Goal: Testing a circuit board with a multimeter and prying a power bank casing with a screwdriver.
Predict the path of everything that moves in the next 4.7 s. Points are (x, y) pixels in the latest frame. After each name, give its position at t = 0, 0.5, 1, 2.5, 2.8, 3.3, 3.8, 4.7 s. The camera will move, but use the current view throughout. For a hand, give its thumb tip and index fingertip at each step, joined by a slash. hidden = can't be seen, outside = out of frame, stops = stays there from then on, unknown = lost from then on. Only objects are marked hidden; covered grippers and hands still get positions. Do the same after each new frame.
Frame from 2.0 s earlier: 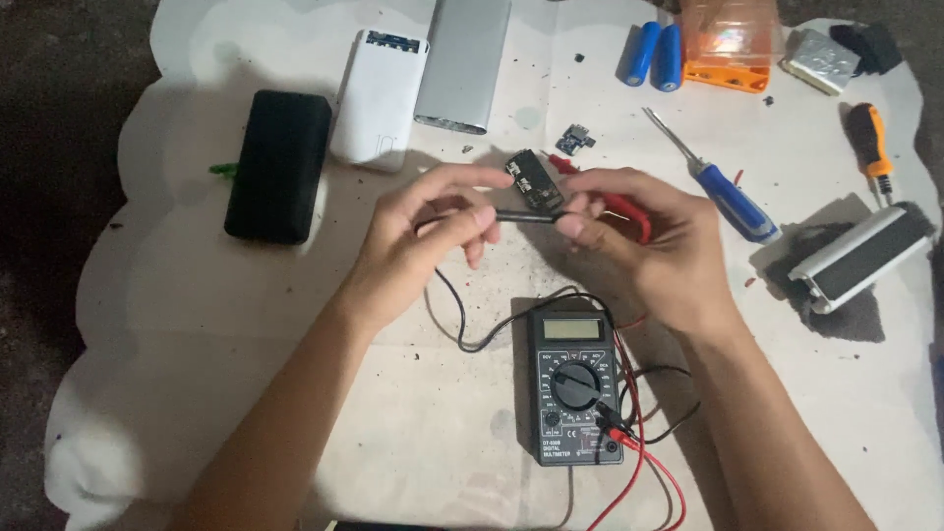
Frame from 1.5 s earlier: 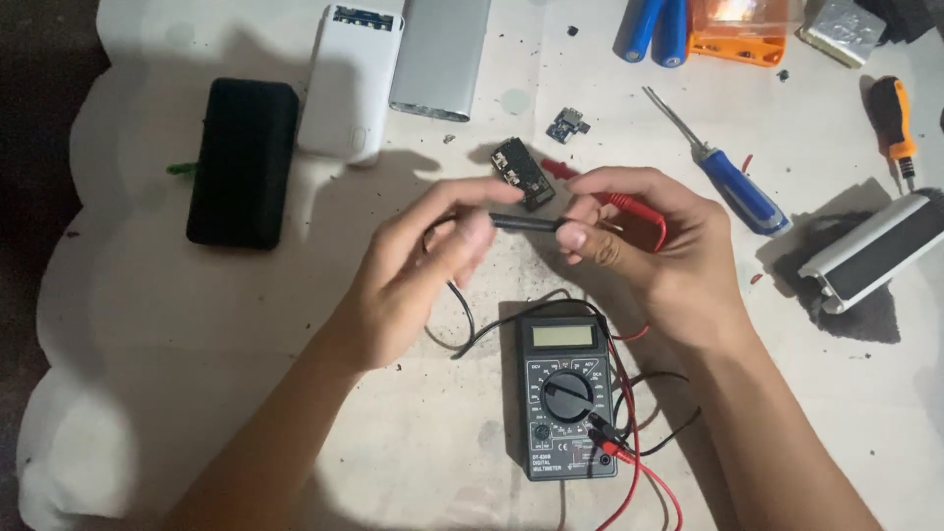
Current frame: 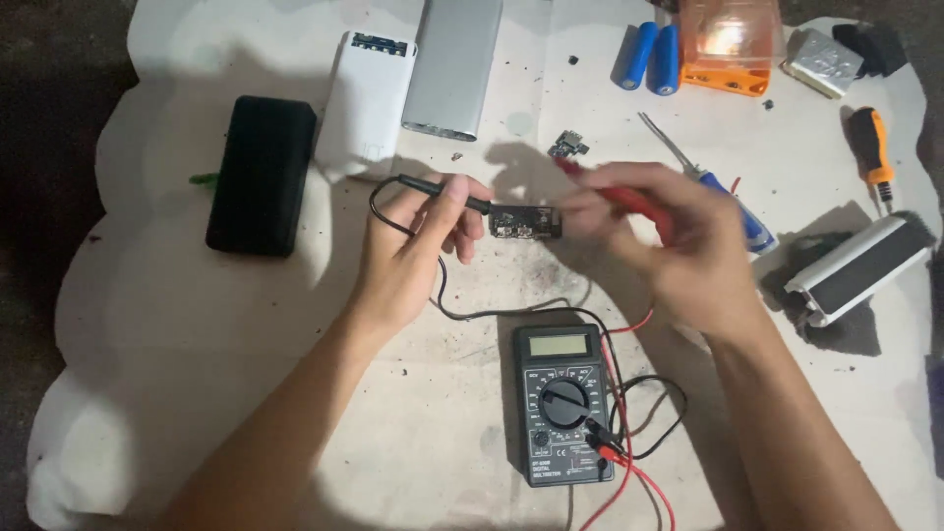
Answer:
black multimeter probe: (443, 193) (450, 178) (473, 189) (436, 218) (424, 245) (424, 245) (424, 245) hidden
red multimeter probe: (617, 192) (660, 220) (623, 209) (411, 49) (395, 52) (393, 53) (457, 83) (615, 158)
silver power bank: (451, 65) (451, 65) (451, 65) (451, 65) (451, 65) (451, 65) (448, 57) (549, 161)
black power bank: (261, 176) (261, 176) (261, 176) (261, 176) (261, 176) (276, 166) (246, 135) (246, 135)
left hand: (460, 186)/(492, 200) (486, 178)/(498, 192) (512, 193)/(515, 201) (449, 207)/(420, 185) (377, 150)/(338, 118) (325, 209)/(226, 106) (385, 149)/(345, 94) (497, 126)/(527, 165)
right hand: (592, 232)/(586, 177) (659, 169)/(642, 213) (598, 194)/(581, 203) (375, 91)/(391, 16) (365, 130)/(416, 64) (353, 128)/(420, 71) (427, 80)/(501, 90) (530, 142)/(521, 187)

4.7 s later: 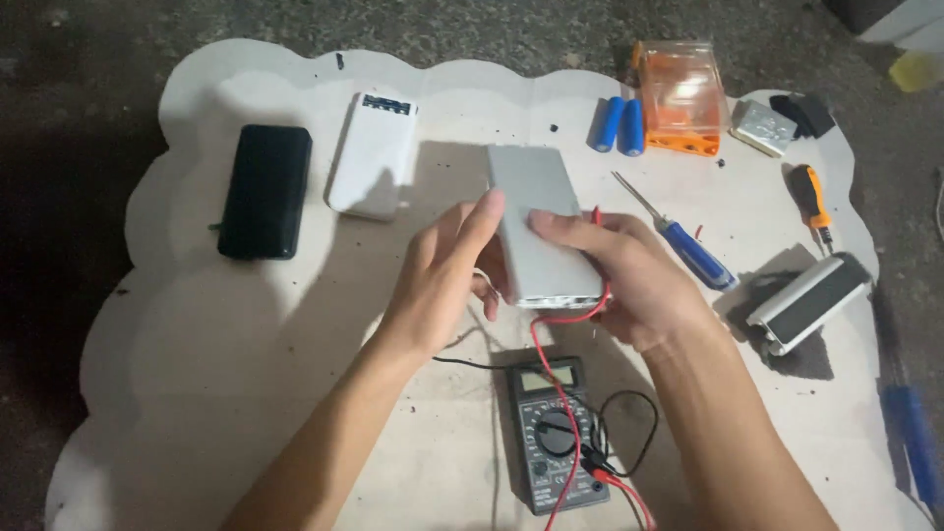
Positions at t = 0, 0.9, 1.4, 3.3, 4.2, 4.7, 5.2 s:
red multimeter probe: (596, 220) (642, 265) (671, 293) (668, 328) stops
silver power bank: (541, 224) (602, 289) (589, 289) (512, 330) (492, 328) (501, 335) (543, 367)
blue-handled screwdriver: (677, 236) (677, 236) (677, 236) (619, 450) (573, 437) (595, 438) (611, 449)
left hand: (497, 197)/(521, 225) (583, 311)/(583, 264) (551, 288)/(578, 256) (502, 287)/(491, 263) (503, 292)/(476, 263) (502, 295)/(483, 258) (530, 307)/(524, 286)
right hand: (525, 209)/(517, 243) (604, 305)/(588, 258) (627, 296)/(610, 233) (627, 478)/(623, 418) (595, 457)/(562, 415) (622, 465)/(582, 425) (623, 476)/(589, 437)

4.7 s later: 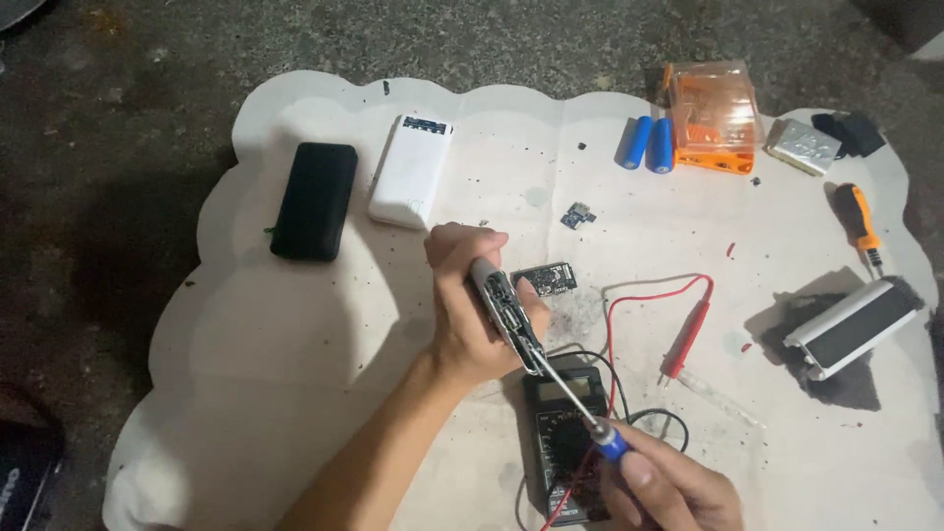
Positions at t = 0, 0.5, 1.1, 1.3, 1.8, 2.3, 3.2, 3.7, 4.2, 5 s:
silver power bank: (504, 313) (539, 340) (528, 314) (531, 310) (524, 286) (519, 305) (510, 254) (393, 221) (413, 235) (430, 241)
blue-handled screwdriver: (609, 441) (626, 453) (607, 429) (609, 425) (660, 408) (670, 452) (656, 404) (489, 521) (629, 511) (687, 306)
long narrow blue-green circuit board: hidden hidden hidden hidden hidden hidden (495, 460) (495, 460) (579, 450) (666, 277)
left hand: (514, 285)/(494, 245) (539, 297)/(530, 271) (530, 295)/(519, 251) (538, 292)/(520, 243) (530, 275)/(505, 225) (514, 267)/(506, 240) (515, 268)/(488, 206) (399, 209)/(409, 166) (328, 177)/(422, 172) (347, 204)/(414, 208)
right hand: (632, 464)/(594, 425) (632, 475)/(601, 438) (620, 454)/(597, 415) (623, 441)/(608, 404) (671, 433)/(653, 390) (672, 471)/(653, 443) (666, 435)/(655, 393) (492, 510)/(496, 449) (588, 500)/(600, 459) (663, 299)/(658, 294)

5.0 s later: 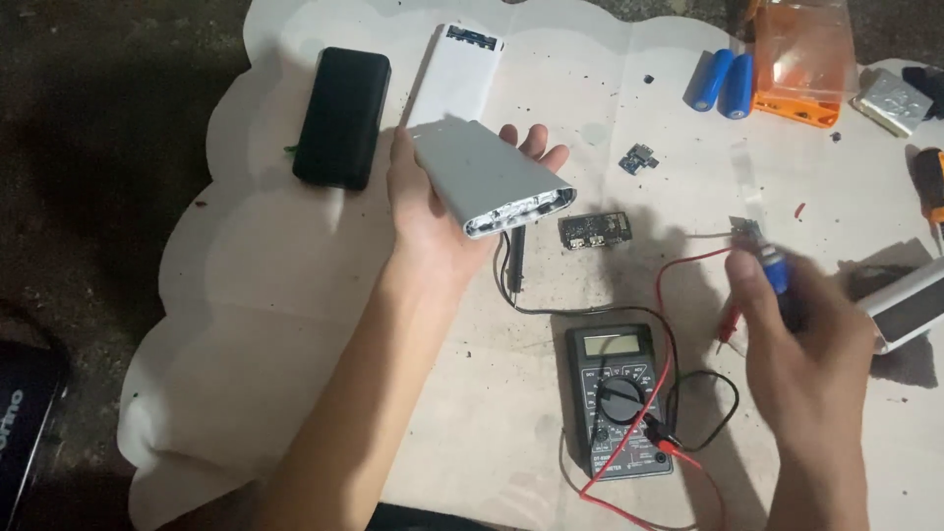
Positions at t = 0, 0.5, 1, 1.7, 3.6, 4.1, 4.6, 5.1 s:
silver power bank: (488, 174) (492, 174) (490, 177) (486, 177) (476, 176) (486, 187) (483, 185) (475, 188)
blue-handled screwdriver: (773, 270) (672, 309) (649, 310) (646, 317) hidden (658, 331) (623, 332) (565, 330)
left hand: (396, 120)/(473, 133) (387, 116)/(475, 126) (392, 104)/(480, 116) (388, 94)/(473, 109) (393, 90)/(461, 116) (404, 117)/(476, 135) (393, 117)/(476, 136) (390, 105)/(468, 128)
right hand: (745, 260)/(731, 254) (652, 313)/(660, 270) (637, 324)/(632, 312) (636, 329)/(626, 334) outside (658, 356)/(643, 316) (621, 345)/(585, 287) (576, 373)/(552, 316)

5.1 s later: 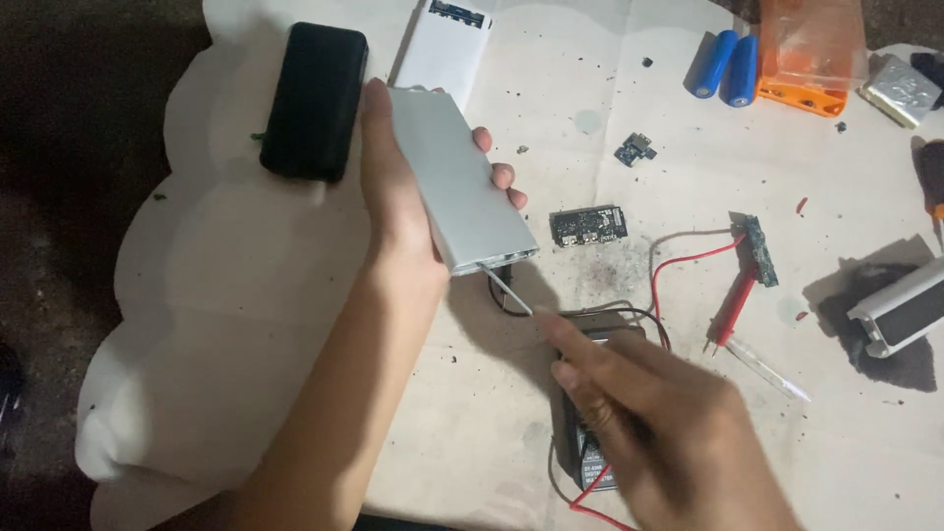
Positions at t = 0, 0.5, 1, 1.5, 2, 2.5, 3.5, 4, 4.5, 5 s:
silver power bank: (462, 180) (461, 180) (462, 184) (459, 184) (462, 182) (464, 182) (461, 184) (467, 160) (487, 127) (564, 185)
blue-handled screwdriver: (558, 336) (559, 330) (544, 334) (540, 331) (576, 338) (578, 335) (551, 336) (654, 394) (811, 286) (811, 183)
left hand: (366, 87)/(453, 113) (366, 99)/(443, 131) (380, 84)/(459, 122) (369, 95)/(444, 131) (373, 99)/(450, 136) (376, 90)/(448, 136) (369, 97)/(445, 134) (406, 59)/(475, 81) (520, 108)/(511, 21) (612, 177)/(620, 97)
right hand: (568, 383)/(543, 321) (573, 388)/(547, 311) (562, 386)/(530, 325) (559, 384)/(534, 310) (589, 377)/(558, 310) (590, 364)/(555, 309) (557, 379)/(533, 303) (635, 404)/(604, 346) (788, 294)/(795, 247) (818, 202)/(803, 156)

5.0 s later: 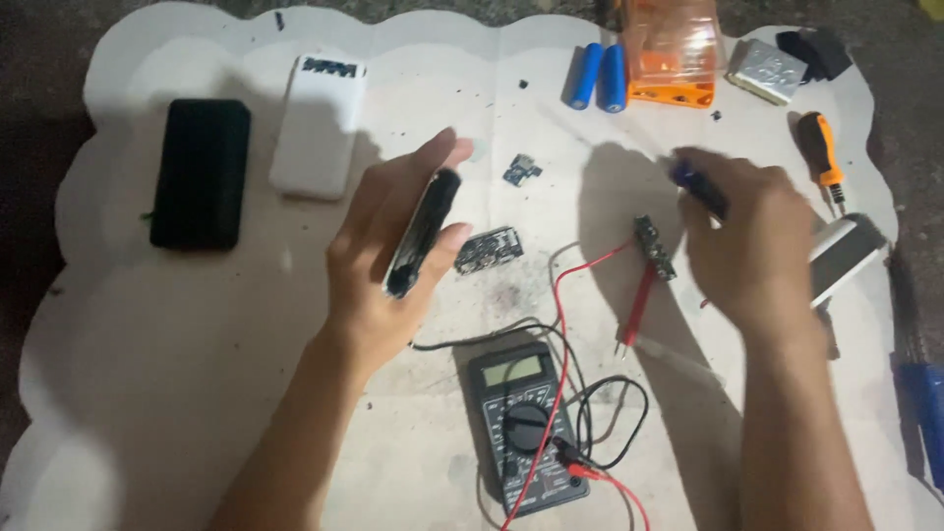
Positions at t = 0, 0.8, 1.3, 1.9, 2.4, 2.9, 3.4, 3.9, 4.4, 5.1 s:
red multimeter probe: (637, 307) (637, 307) (637, 307) (637, 307) (637, 307) (639, 299) (682, 230) (600, 238) (597, 242) (619, 273)
small blue USB circuit board: (521, 170) (521, 170) (521, 170) (527, 189) (535, 236) (490, 221) (477, 217) (509, 241) (518, 263) (506, 257)
silver power bank: (422, 232) (459, 98) (453, 102) stops
long narrow blue-green circuit board: (655, 248) (655, 248) (655, 248) (655, 248) (655, 248) (658, 238) (650, 214) (650, 214) (650, 214) hidden
left hand: (464, 218)/(442, 147) (420, 152)/(512, 134) (515, 180)/(536, 136) (524, 207)/(538, 176) (520, 232)/(538, 229) (478, 223)/(482, 215) (476, 226)/(475, 209) (509, 267)/(516, 226) (493, 269)/(529, 229) (394, 264)/(430, 253)
right hand: (699, 197)/(678, 155) (691, 205)/(678, 161) (694, 204)/(678, 162) (690, 209)/(682, 172) (694, 201)/(706, 163) (630, 298)/(663, 322) (667, 240)/(662, 231) (656, 202)/(592, 226) (593, 223)/(615, 257) (670, 195)/(586, 240)

